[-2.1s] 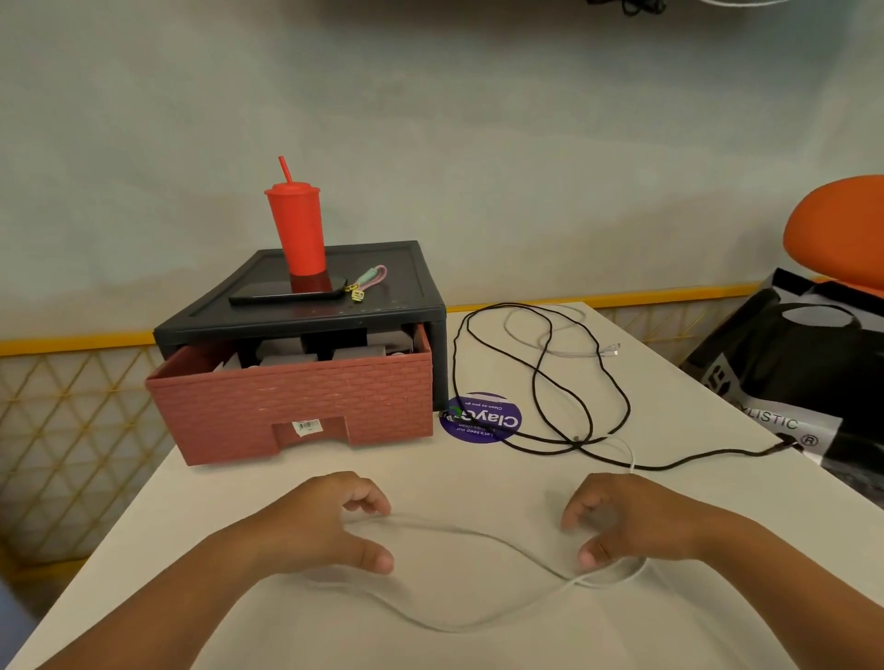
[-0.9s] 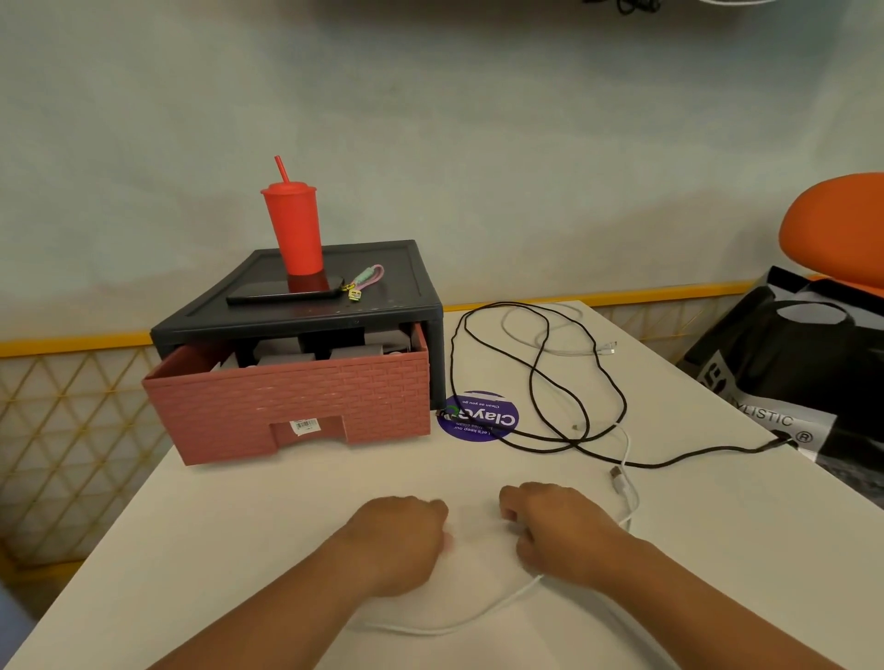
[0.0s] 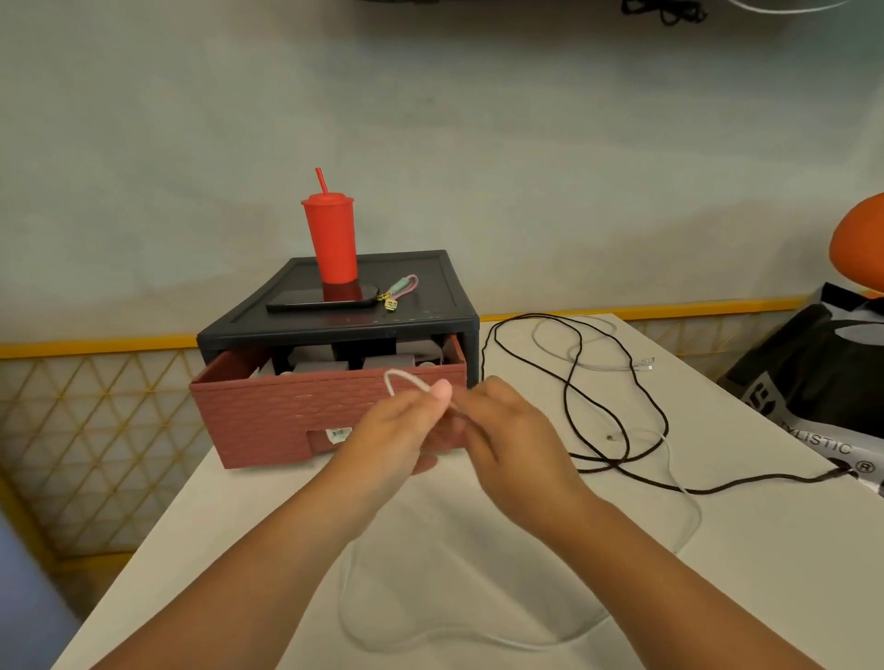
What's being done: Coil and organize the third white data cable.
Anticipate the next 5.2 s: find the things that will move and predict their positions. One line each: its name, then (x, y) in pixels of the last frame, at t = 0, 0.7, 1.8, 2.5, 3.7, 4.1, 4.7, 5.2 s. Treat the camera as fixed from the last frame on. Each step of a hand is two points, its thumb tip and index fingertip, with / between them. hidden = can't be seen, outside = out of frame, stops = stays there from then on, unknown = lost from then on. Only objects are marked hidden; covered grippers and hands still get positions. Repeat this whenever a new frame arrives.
white USB data cable: (525, 645) (339, 442) (356, 366) (342, 389) (356, 354) (347, 354) (352, 365) (276, 336)
left hand: (444, 382)/(467, 405) (305, 278)/(338, 268) (360, 345)/(385, 371) (348, 339)/(376, 343) (347, 323)/(369, 338) (356, 337)/(360, 395) (318, 317)/(373, 314) (285, 318)/(292, 280)
right hand: (459, 412)/(423, 384) (386, 333)/(363, 315) (368, 363)/(378, 371) (381, 315)/(379, 352) (396, 299)/(393, 342) (401, 296)/(383, 337) (357, 315)/(360, 355) (319, 405)/(350, 428)

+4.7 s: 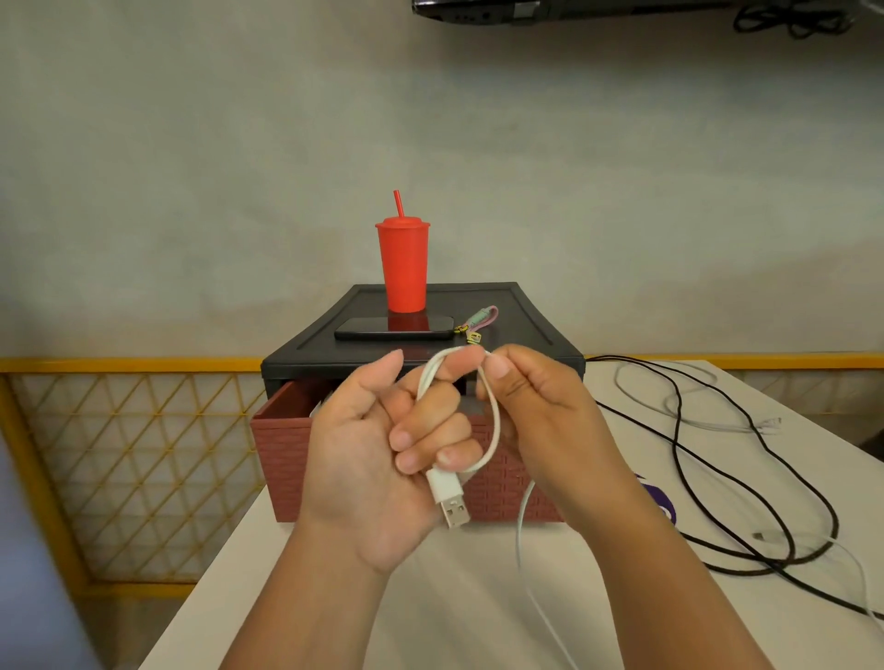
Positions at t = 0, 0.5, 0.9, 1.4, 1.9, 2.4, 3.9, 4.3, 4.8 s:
white USB data cable: (495, 421) (385, 371) (501, 425) (462, 427) (486, 388) (483, 375) (449, 410) (489, 397) (454, 443)
left hand: (436, 348)/(507, 348) (381, 348)/(399, 299) (486, 381)/(542, 412) (481, 393)/(485, 383) (441, 398)/(454, 394) (462, 362)/(488, 337) (447, 360)/(475, 406) (484, 362)/(488, 445) (418, 349)/(490, 391)
right hand: (475, 349)/(478, 402) (420, 466)/(463, 503) (490, 350)/(497, 387) (492, 349)/(491, 398) (541, 338)/(535, 390) (520, 341)/(510, 388) (489, 380)/(465, 310) (517, 358)/(478, 349) (469, 365)/(435, 398)

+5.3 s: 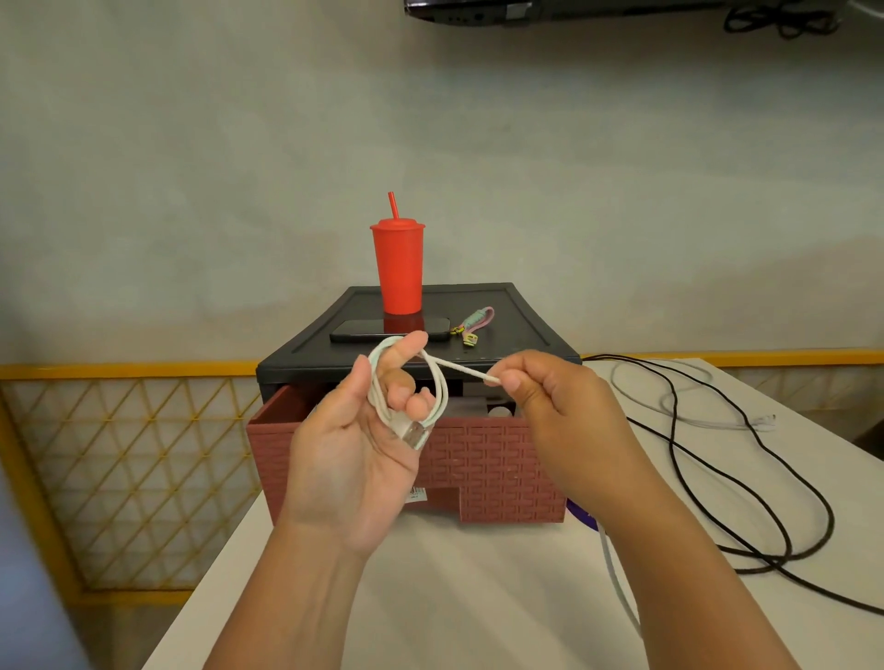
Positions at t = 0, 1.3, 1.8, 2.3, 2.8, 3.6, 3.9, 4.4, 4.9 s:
white USB data cable: (405, 421) (437, 403) (416, 397) (388, 370) (446, 383) (449, 407) (456, 408) (514, 425) (488, 413)
left hand: (371, 353)/(437, 335) (430, 373)/(489, 404) (432, 365)/(508, 380) (355, 354)/(398, 323) (460, 397)/(485, 385) (387, 362)/(395, 408) (392, 363)/(397, 407) (459, 389)/(451, 428) (444, 369)/(448, 409)
right hand: (497, 364)/(478, 384) (479, 345)/(469, 406) (467, 346)/(451, 394) (426, 456)/(451, 491) (447, 432)/(462, 462) (492, 419)/(483, 440) (534, 362)/(523, 379) (533, 338)/(549, 354) (457, 378)/(436, 403)

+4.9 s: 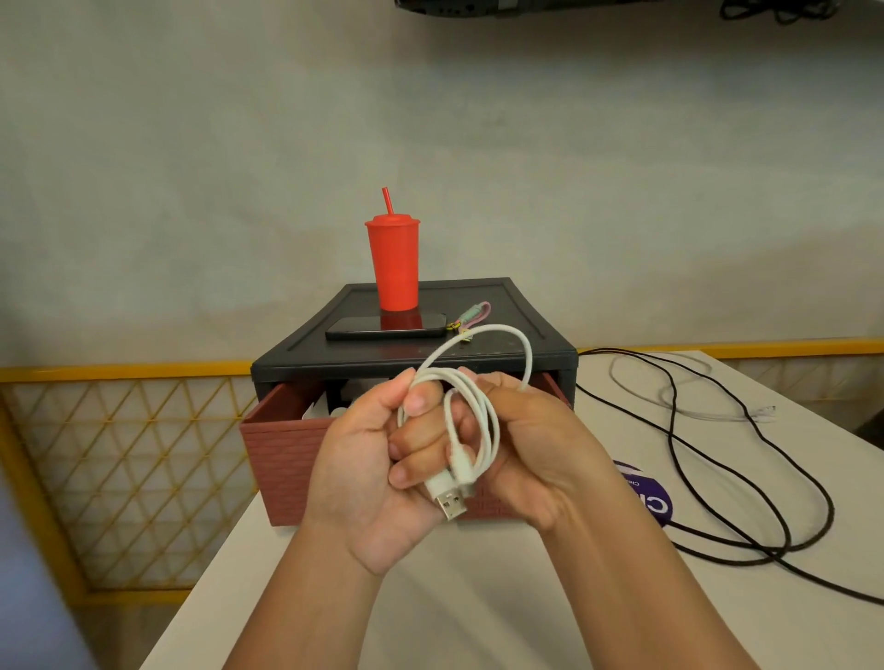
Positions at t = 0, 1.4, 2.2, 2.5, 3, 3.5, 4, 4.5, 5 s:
white USB data cable: (481, 407) (427, 396) (469, 390) (469, 381) (450, 377) (455, 379) (468, 383) (440, 382) (365, 381)
left hand: (435, 364)/(438, 404) (357, 349)/(370, 394) (409, 345)/(420, 381) (397, 347)/(420, 372) (384, 347)/(403, 367) (380, 344)/(399, 370) (388, 344)/(417, 386) (382, 351)/(413, 390) (276, 338)/(289, 365)
right hand: (449, 373)/(429, 398) (582, 470)/(573, 482) (483, 368)/(479, 417) (455, 381)/(447, 414) (495, 388)/(475, 392) (464, 378)/(448, 375) (477, 387)/(435, 353) (428, 416)/(408, 402) (465, 529)/(461, 528)

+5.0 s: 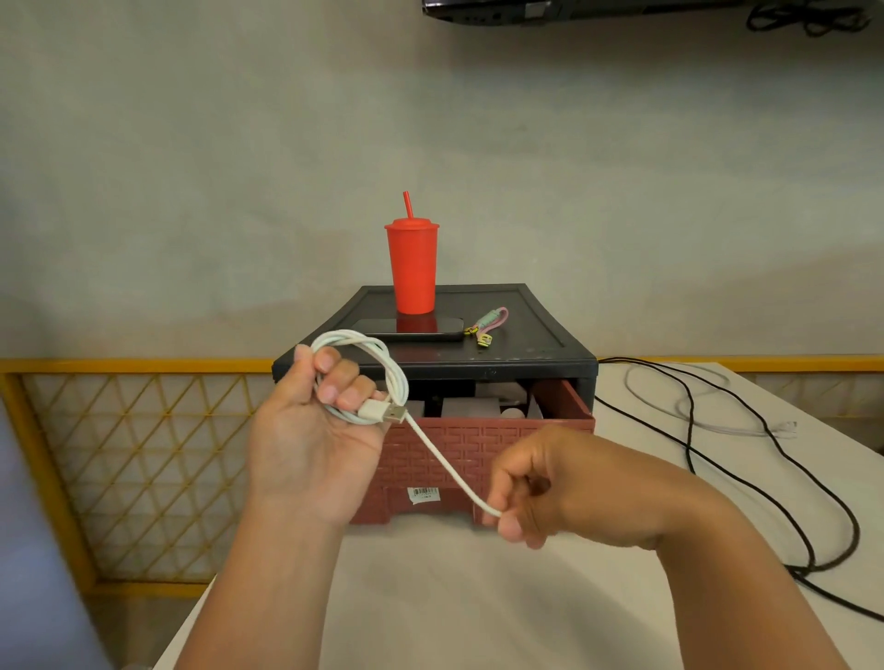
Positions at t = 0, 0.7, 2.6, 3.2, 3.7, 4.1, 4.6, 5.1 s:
white USB data cable: (392, 383) (401, 396) hidden (477, 422) (501, 429) (485, 407) (475, 406) (473, 418)
left hand: (305, 338)/(320, 364) (374, 355)/(411, 337) unknown
right hand: (488, 534)/(486, 533) (460, 508)/(459, 520) unknown

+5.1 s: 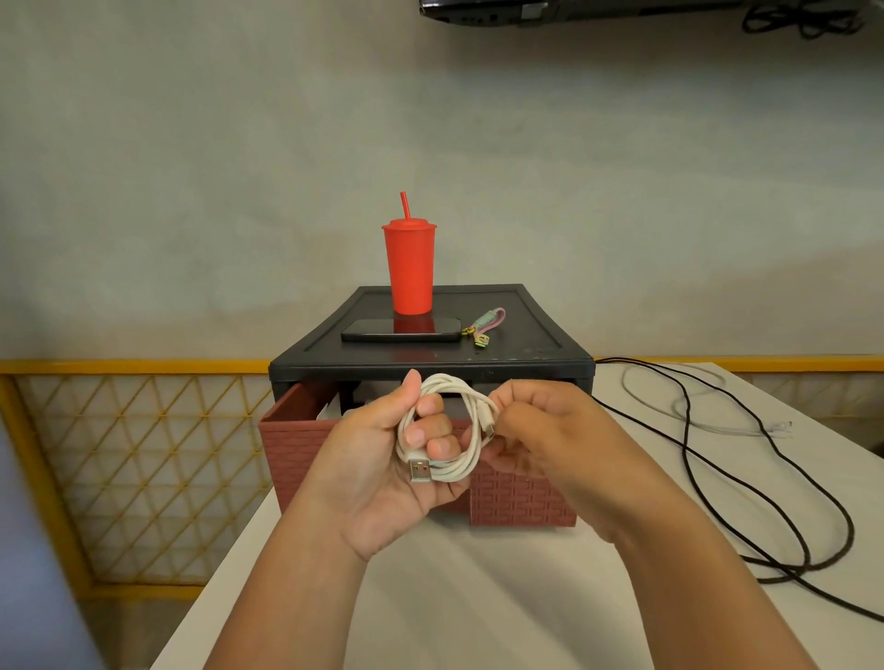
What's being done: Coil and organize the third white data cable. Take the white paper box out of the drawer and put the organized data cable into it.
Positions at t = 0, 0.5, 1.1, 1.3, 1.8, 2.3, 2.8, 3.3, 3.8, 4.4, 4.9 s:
white USB data cable: (470, 419) (492, 440) (623, 500) (683, 586) (727, 640) stops
red woven-pattern plastic drawer: (423, 461) (423, 461) (423, 461) (423, 461) (423, 461) (423, 461) (423, 461) (422, 476) (410, 571) (421, 567) (421, 567)
left hand: (423, 367)/(430, 411) (457, 388)/(476, 423) (595, 497)/(581, 449) (683, 623)/(683, 557) (732, 658)/(723, 631) (630, 584)/(611, 550) (383, 457)/(414, 488) (383, 464)/(415, 471) (349, 558)/(394, 568) (470, 501)/(537, 539) (479, 494)/(448, 466)
right hand: (482, 418)/(469, 432) (492, 410)/(486, 407) (631, 471)/(631, 475) (684, 559)/(685, 571) (740, 622)/(738, 636) (748, 559)/(753, 566) (562, 368)/(570, 332) (556, 364)/(553, 348) (557, 367)/(553, 350) (563, 409)/(584, 371) (590, 431)/(575, 413)

